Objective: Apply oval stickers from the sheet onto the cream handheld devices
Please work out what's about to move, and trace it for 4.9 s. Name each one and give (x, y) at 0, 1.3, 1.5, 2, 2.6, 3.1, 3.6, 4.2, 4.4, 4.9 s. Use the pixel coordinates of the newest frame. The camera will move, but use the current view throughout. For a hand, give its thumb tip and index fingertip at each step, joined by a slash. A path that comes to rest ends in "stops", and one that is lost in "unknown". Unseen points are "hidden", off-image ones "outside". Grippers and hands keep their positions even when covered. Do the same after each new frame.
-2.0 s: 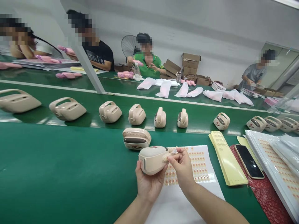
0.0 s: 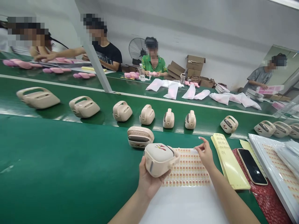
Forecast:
cream handheld device with handle: (160, 159) (175, 174) (175, 174) (177, 180) (163, 164) (162, 162) stops
left hand: (149, 158)/(158, 150) (172, 190)/(175, 161) (173, 190)/(174, 159) (173, 196)/(177, 164) (150, 162)/(164, 152) (150, 160)/(164, 152) (149, 160)/(161, 149) (152, 160)/(162, 151) (153, 160)/(163, 150) (150, 159)/(164, 148)
right hand: (196, 147)/(198, 137) (179, 166)/(166, 154) (183, 168)/(173, 151) (169, 165)/(173, 140) (180, 169)/(183, 149) (176, 167)/(174, 157) (176, 165)/(173, 153) (176, 165)/(170, 153) (176, 166)/(170, 152) (180, 160)/(179, 143)

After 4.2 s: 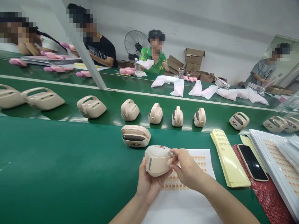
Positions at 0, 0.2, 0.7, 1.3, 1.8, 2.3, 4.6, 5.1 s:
cream handheld device with handle: (159, 161) (160, 161) (158, 160) (159, 161) (162, 162) (161, 161) (236, 120) (236, 120)
cream handheld device with handle: (199, 118) (199, 118) (199, 118) (199, 118) (199, 118) (199, 118) (180, 165) (181, 161)
left hand: (150, 158)/(160, 149) (151, 158)/(161, 148) (147, 158)/(162, 146) (149, 159)/(161, 150) (152, 159)/(163, 150) (149, 159)/(165, 148) (154, 169)/(168, 158) unknown
right hand: (174, 164)/(167, 152) (174, 164)/(167, 151) (178, 158)/(176, 141) (172, 165)/(173, 140) (173, 166)/(173, 140) (174, 153)/(172, 142) (191, 151)/(193, 142) (224, 146)/(225, 149)

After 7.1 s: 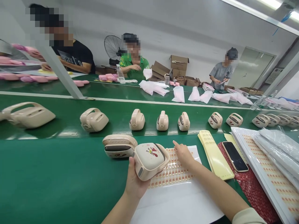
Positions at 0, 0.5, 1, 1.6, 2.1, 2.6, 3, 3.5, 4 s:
cream handheld device with handle: (150, 160) (144, 159) (144, 161) (142, 162) (147, 165) (155, 163) (161, 173) stops
left hand: (132, 155)/(142, 146) (129, 161)/(142, 147) (131, 162)/(143, 148) (129, 163)/(141, 147) (133, 164)/(151, 150) (153, 177)/(151, 150) (163, 189)/(157, 155) (164, 191)/(158, 157) (165, 190)/(158, 157)
right hand: (177, 151)/(171, 143) (164, 153)/(171, 143) (159, 159)/(164, 148) (159, 160)/(160, 151) (158, 155)/(166, 137) (177, 143)/(179, 129) (164, 167)/(162, 143) (168, 164)/(164, 151) (162, 175)/(171, 143)

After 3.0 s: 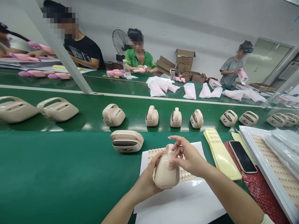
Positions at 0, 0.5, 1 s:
right hand: (170, 163)/(168, 140) (174, 161)/(170, 148) (168, 172)/(176, 140)

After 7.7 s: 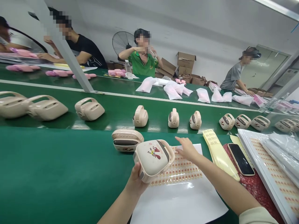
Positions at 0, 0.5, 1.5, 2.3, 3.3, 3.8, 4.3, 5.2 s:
cream handheld device with handle: (152, 159) (145, 157) (147, 157) (164, 165) (168, 170) (169, 172) stops
left hand: (135, 159)/(147, 145) (130, 157)/(143, 144) (135, 157)/(146, 145) (164, 183)/(158, 148) (171, 188)/(168, 154) (172, 189)/(167, 154) (172, 192)/(167, 155) (170, 192)/(167, 156)
right hand: (177, 147)/(174, 139) (173, 147)/(173, 138) (158, 156)/(164, 143) (177, 148)/(178, 130) (176, 164)/(173, 150) (172, 162)/(175, 144) (173, 163)/(174, 144) (175, 170)/(179, 153)

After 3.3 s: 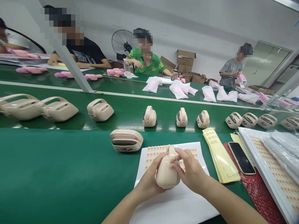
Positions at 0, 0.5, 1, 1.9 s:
right hand: (176, 164)/(172, 150) (171, 162)/(175, 144) (172, 162)/(173, 144) (175, 170)/(178, 152)

